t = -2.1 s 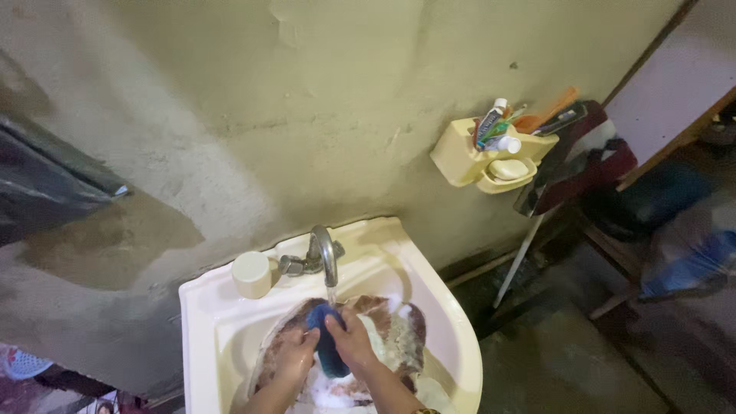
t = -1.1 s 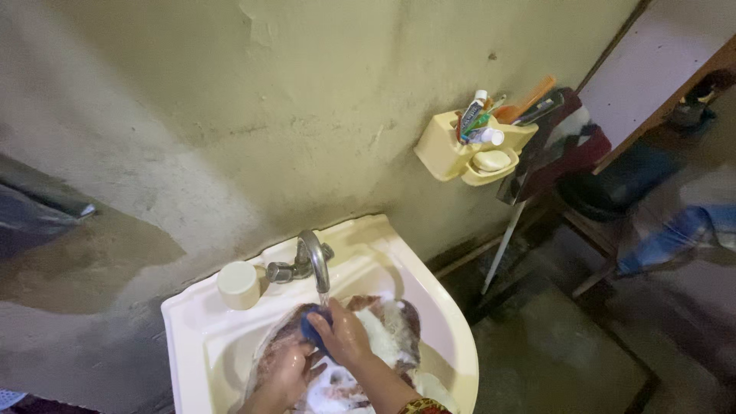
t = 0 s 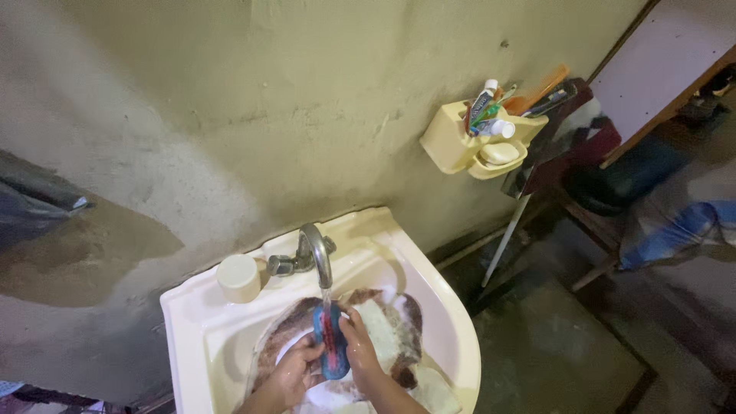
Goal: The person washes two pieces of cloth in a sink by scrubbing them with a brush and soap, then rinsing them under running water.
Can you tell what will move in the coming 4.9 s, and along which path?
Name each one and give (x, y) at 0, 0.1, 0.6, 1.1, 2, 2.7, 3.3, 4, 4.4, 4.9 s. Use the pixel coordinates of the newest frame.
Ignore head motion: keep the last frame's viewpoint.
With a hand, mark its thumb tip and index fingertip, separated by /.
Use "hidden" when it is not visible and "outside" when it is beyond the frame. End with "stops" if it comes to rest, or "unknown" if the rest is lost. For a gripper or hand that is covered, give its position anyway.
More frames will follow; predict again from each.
blue scrub brush: (330, 340) (331, 344) (327, 333) (321, 322) (326, 315) (317, 319) (308, 309) (305, 310) (302, 306) (313, 312)
left hand: (322, 345)/(329, 337) (323, 349)/(329, 339) (319, 342)/(322, 327) (308, 319)/(317, 305) (318, 310)/(319, 297) (310, 312)/(311, 303) (290, 312)/(303, 302) (288, 317)/(294, 318) (289, 317)/(302, 317) (300, 327)/(311, 329)
right hand: (343, 317)/(338, 308) (344, 326)/(338, 314) (339, 322)/(333, 306) (327, 318)/(330, 299) (323, 321)/(345, 294) (343, 322)/(330, 323) (337, 314)/(335, 309) (339, 303)/(330, 300) (334, 309)/(328, 284) (340, 302)/(336, 288)

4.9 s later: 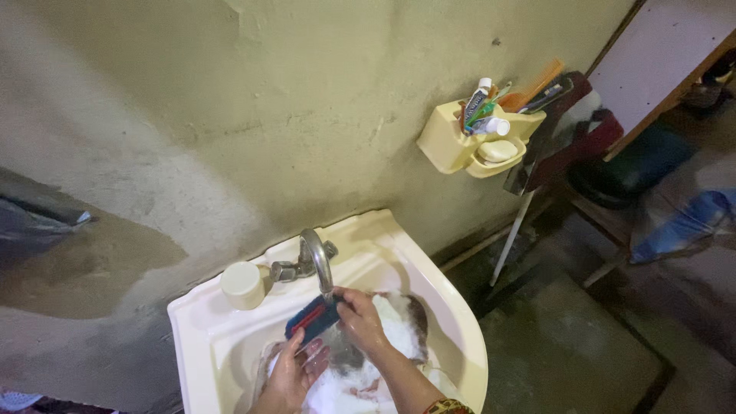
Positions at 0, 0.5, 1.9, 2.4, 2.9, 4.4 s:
blue scrub brush: (314, 317) (342, 317) (356, 224) (354, 233) stops
brown and white patterned cloth: (350, 366) (350, 366) (350, 366) (355, 370) (344, 378) (332, 395)
left hand: (300, 332)/(312, 335) (324, 324)/(317, 309) (338, 323)/(338, 322) (335, 345)/(335, 346) outside/(338, 412) outside
right hand: (339, 306)/(334, 292) (348, 326)/(349, 316) (366, 242)/(370, 221) (380, 370)/(378, 358) (387, 373)/(390, 361) (372, 397)/(398, 388)

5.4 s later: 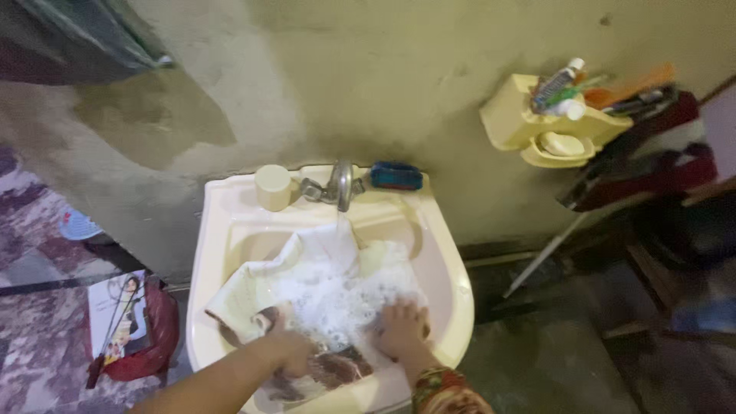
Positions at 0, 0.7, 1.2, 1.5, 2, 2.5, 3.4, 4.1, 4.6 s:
brown and white patterned cloth: (324, 308) (319, 301) (331, 306) (331, 304) (322, 300) (321, 309) (318, 298) (316, 307) (308, 309)
left hand: (304, 386)/(306, 374) (307, 370)/(306, 345) (308, 382)/(318, 368) (305, 366)/(314, 361) (293, 372)/(306, 366) (288, 375)/(295, 372) (263, 352)/(274, 354) (242, 297)/(250, 300) (221, 295)/(230, 304)
right hand: (369, 329)/(385, 301) (373, 332)/(394, 306) (401, 323)/(408, 290) (404, 346)/(409, 307) (382, 326)/(377, 320) (352, 338)/(363, 318) (380, 314)/(386, 289) (397, 298)/(402, 312) (416, 268)/(405, 269)

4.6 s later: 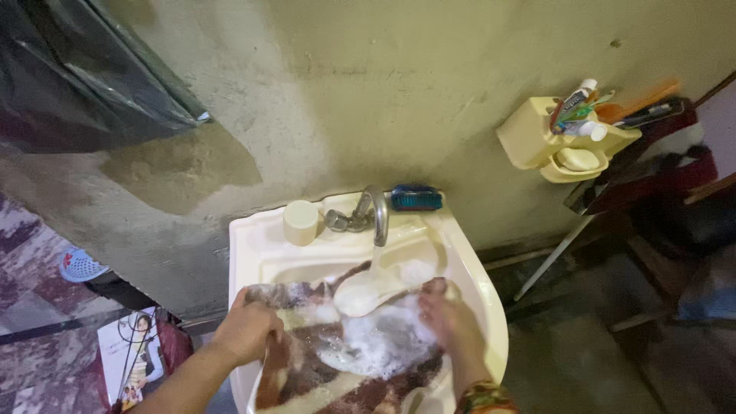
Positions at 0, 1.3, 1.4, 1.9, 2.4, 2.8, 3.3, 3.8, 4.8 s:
brown and white patterned cloth: (351, 339) (352, 346) (349, 346) (342, 342) (342, 328) (349, 321) (354, 326) (358, 328) (359, 322)
left hand: (267, 335)/(276, 343) (349, 400)/(345, 366) (344, 398)/(345, 365) (389, 407)/(370, 363) (335, 379)/(321, 344) (318, 344)/(325, 330) (325, 377)/(330, 338) (330, 358)/(323, 350) (328, 357)/(330, 348)
right hand: (448, 287)/(435, 287) (403, 360)/(416, 350) (422, 351)/(435, 349) (383, 409)/(372, 383) (416, 335)/(416, 308) (418, 337)/(431, 319) (409, 353)/(399, 323) (370, 375)/(370, 346) (348, 337)/(356, 342)

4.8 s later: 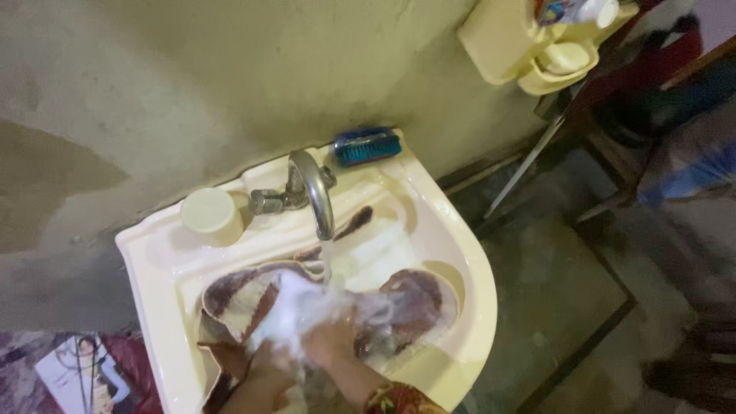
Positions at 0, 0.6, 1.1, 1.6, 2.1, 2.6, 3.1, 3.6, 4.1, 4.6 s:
brown and white patterned cloth: (324, 313) (325, 318) (311, 327) (311, 326) (312, 322) (298, 342) (314, 339) (320, 330) (327, 338) (364, 360)
left hand: (297, 360)/(297, 347) (305, 400)/(312, 346) outside/(305, 363) outside/(292, 388) (301, 397)/(304, 393) (277, 399)/(295, 380) outside/(274, 389) (262, 388)/(272, 375) (270, 378)/(279, 357) (254, 332)/(276, 300)
right hand: (315, 337)/(325, 337) (340, 375)/(354, 359) (341, 386)/(353, 354) (340, 413)/(347, 373) outside/(347, 386) (364, 342)/(365, 319) (457, 287)/(456, 284) (451, 328)/(457, 295) (432, 316)/(428, 300) (469, 254)/(454, 221)

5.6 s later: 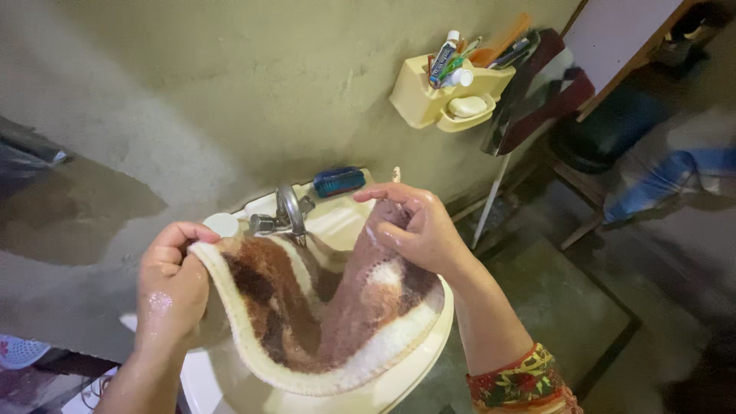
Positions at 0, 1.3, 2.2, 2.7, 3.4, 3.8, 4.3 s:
brown and white patterned cloth: (316, 310) (316, 325) (307, 319) (322, 319) (320, 314) (317, 310) (316, 318)
left hand: (210, 249)/(218, 240) (316, 357)/(314, 347) (299, 364)/(289, 343) (302, 358)/(289, 338) (307, 354)/(291, 336) (311, 347)/(295, 338) (301, 354)/(292, 334)
right hand: (381, 231)/(360, 202) (316, 318)/(303, 302) (298, 334)/(306, 296) (363, 316)/(362, 317) (329, 356)/(329, 316) (313, 309)/(335, 287) (347, 348)/(345, 326)

